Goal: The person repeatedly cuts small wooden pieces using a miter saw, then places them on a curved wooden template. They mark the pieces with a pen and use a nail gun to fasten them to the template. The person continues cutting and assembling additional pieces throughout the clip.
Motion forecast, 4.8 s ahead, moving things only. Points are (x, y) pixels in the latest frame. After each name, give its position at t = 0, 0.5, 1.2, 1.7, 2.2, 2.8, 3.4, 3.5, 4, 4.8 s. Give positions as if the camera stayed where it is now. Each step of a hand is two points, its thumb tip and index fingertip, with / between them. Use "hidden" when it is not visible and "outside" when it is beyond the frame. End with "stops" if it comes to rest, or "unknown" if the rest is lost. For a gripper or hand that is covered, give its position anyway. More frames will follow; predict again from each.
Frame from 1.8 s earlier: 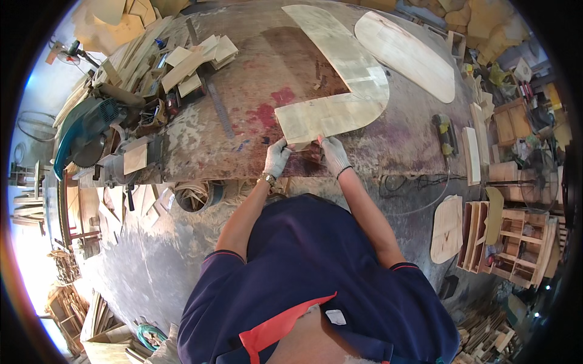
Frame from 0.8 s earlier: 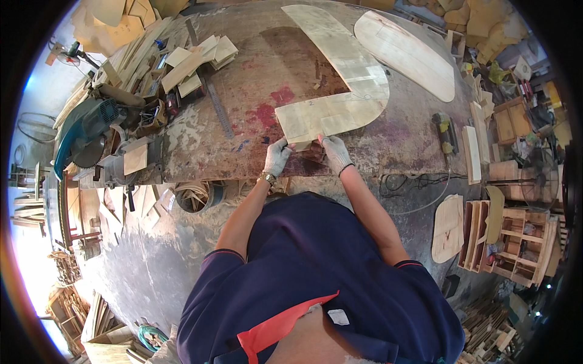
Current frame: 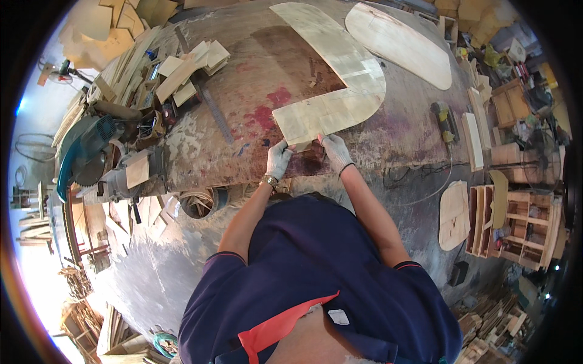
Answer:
small square plywood pattern piece: (302, 146) (298, 186) (220, 223) (156, 219) (122, 217) (125, 216) (128, 221) (122, 221) (110, 215) (133, 186)
short rectangular plywood board: (138, 171) (138, 171) (138, 171) (138, 171) (142, 174) (138, 173) (133, 192) (129, 215) (131, 209) (139, 171)
left hand: (293, 145)/(294, 140) (286, 168)/(291, 172) (211, 229)/(214, 218) (152, 229)/(151, 217) (120, 226)/(118, 214) (123, 225)/(122, 215) (124, 229)/(127, 223) (119, 227)/(124, 221) (110, 221)/(114, 218) (128, 189)/(132, 184)
right hand: (318, 134)/(316, 140) (309, 195)/(308, 192) (225, 237)/(224, 240) (173, 226)/(181, 222) (153, 187)/(154, 165) (150, 188)/(152, 162) (151, 203)/(146, 181) (146, 226)/(143, 204) (148, 223)/(147, 204) (151, 178)/(149, 166)

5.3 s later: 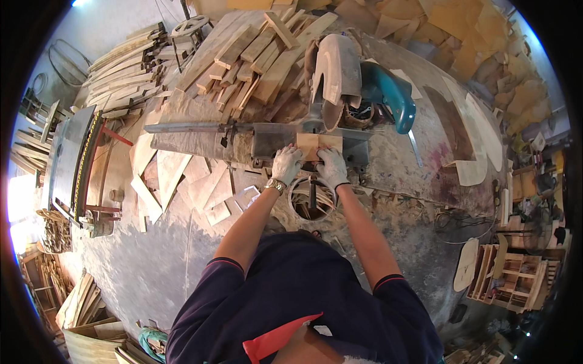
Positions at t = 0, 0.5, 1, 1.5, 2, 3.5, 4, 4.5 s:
miter saw head with teal handle: (357, 82) (357, 82) (357, 82) (353, 80) (351, 128) (347, 135) (341, 136) (344, 122)
left hand: (300, 164)/(299, 155) (302, 161)/(300, 153) (291, 161)/(289, 152) (297, 159)/(295, 151) (303, 160)/(302, 151) (304, 163)/(304, 152) (298, 163)/(298, 151) (287, 162)/(288, 147)
right hand: (315, 164)/(317, 151) (318, 164)/(319, 153) (327, 166)/(327, 153) (375, 80)/(389, 66) (358, 175)/(374, 164) (352, 185)/(363, 178) (346, 190)/(361, 180) (351, 171)/(367, 157)

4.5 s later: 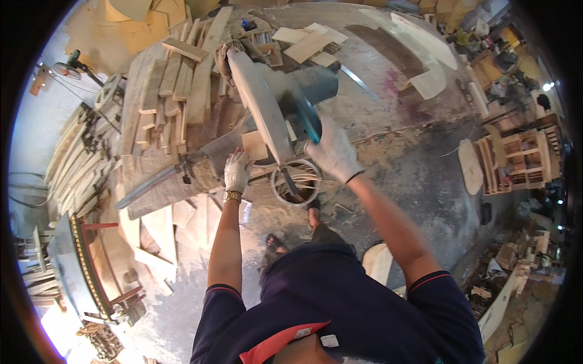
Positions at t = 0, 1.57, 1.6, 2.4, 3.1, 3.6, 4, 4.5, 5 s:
small square plywood pattern piece: (254, 145) (273, 180) (272, 179) (260, 147) (261, 142) (261, 142) (260, 141) (254, 143) (259, 141)
short rectangular plywood board: hidden (276, 139) (276, 139) (264, 136) (267, 138) stops
miter saw head with teal handle: (278, 102) (270, 59) (270, 59) (270, 59) (270, 59) (270, 59) (270, 59) (270, 59) (263, 61)
left hand: (252, 164)/(245, 151) (283, 187)/(273, 185) (281, 187)/(270, 185) (272, 157)/(249, 150) (264, 160)/(258, 156) (264, 160)/(258, 156) (263, 160)/(257, 155) (257, 161)/(251, 155) (261, 158)/(255, 153)
right hand: (310, 143)/(319, 122) (305, 139)/(304, 121) (294, 146)/(292, 126) (274, 154)/(270, 132) (275, 154)/(269, 133) (273, 154)/(271, 135) (273, 154)/(272, 140) (306, 132)/(314, 113) (285, 51)/(296, 34)

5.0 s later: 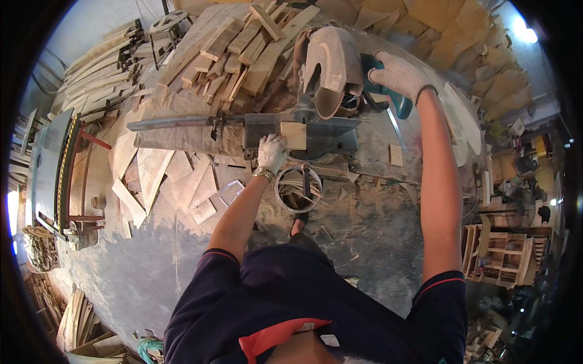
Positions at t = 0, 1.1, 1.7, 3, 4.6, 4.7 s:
small square plywood pattern piece: (292, 136) (298, 135) (299, 136) (291, 136) (337, 176) (336, 176)
short rectangular plywood board: (303, 136) hidden hidden hidden (360, 171) (364, 171)
miter saw head with teal handle: (349, 71) (339, 115) (340, 119) (341, 103) (349, 73) (349, 73)
left hand: (288, 151)/(283, 144) (292, 151)/(291, 142) (294, 151)/(292, 143) (284, 151)/(282, 138) (340, 195)/(332, 171) (339, 193)/(332, 169)
right hand: (371, 74)/(381, 65) (350, 169)/(366, 149) (348, 171)/(364, 153) (358, 140)/(366, 125) (349, 179)/(343, 174) (357, 174)/(357, 169)

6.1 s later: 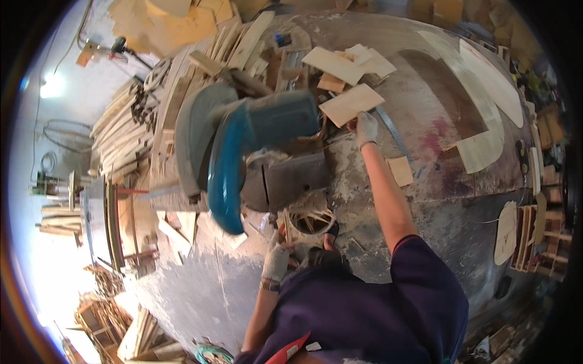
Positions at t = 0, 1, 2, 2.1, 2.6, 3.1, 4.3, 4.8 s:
small square plywood pattern piece: (287, 226) (235, 232) (267, 176) (268, 175) (268, 175) (267, 178) (274, 176) (272, 178)
long rectangular plywood board: (352, 105) (271, 185) (276, 183) (276, 182) (277, 182) (272, 185) (272, 182) hidden
miter saw head with teal handle: (232, 141) (232, 141) (232, 141) (232, 141) (232, 141) (232, 141) (287, 160) (286, 162)
left hand: (290, 245)/(285, 224) (245, 249)/(234, 230) (263, 196)/(261, 187) (264, 195)/(262, 187) (264, 196)/(263, 188) (264, 195)/(262, 187) (273, 192)/(270, 185) (271, 193)/(269, 186)
right hand: (358, 112)/(354, 115) (277, 183)/(278, 186) (280, 191)/(277, 172) (281, 190)/(278, 171) (281, 190)/(281, 174) (282, 191)/(283, 178) (311, 219)/(323, 203) (310, 219)/(322, 204)

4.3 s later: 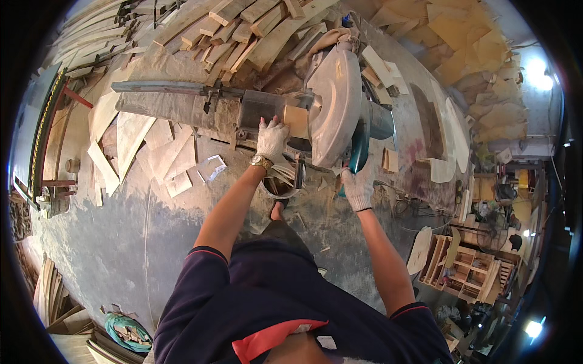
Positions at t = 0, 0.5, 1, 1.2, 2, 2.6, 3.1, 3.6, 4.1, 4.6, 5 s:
small square plywood pattern piece: (296, 121) (296, 122) (297, 122) (295, 124) (291, 122) (281, 119) (323, 163) (320, 166) (280, 148) (271, 141) (275, 138)
long rectangular plywood board: (308, 125) hidden hidden hidden hidden (326, 130) (326, 130) (326, 130) (326, 130) (320, 129) (308, 128)
small cut plywood piece: hidden hidden hidden hidden hidden (290, 124) (340, 167) (393, 156) stops
miter saw head with teal handle: (346, 111) (346, 112) (345, 116) (344, 117) (332, 117) (386, 80) stops
left hand: (287, 136)/(286, 128) (288, 136)/(288, 128) (287, 138)/(287, 131) (286, 139)/(286, 131) (283, 136)/(282, 129) (279, 134)/(272, 107) (323, 175)/(316, 159) (323, 178)/(312, 165) (289, 160)/(270, 149) (281, 152)/(268, 143) (283, 150)/(269, 141)
right hand: (344, 168)/(355, 159) (345, 168)/(354, 159) (343, 172)/(352, 165) (341, 174)/(354, 163) (328, 174)/(350, 158) (395, 87)/(399, 84) (331, 169)/(322, 163) (379, 158)/(387, 161) (332, 144)/(343, 131) (319, 135)/(327, 123) (307, 143)/(317, 126)

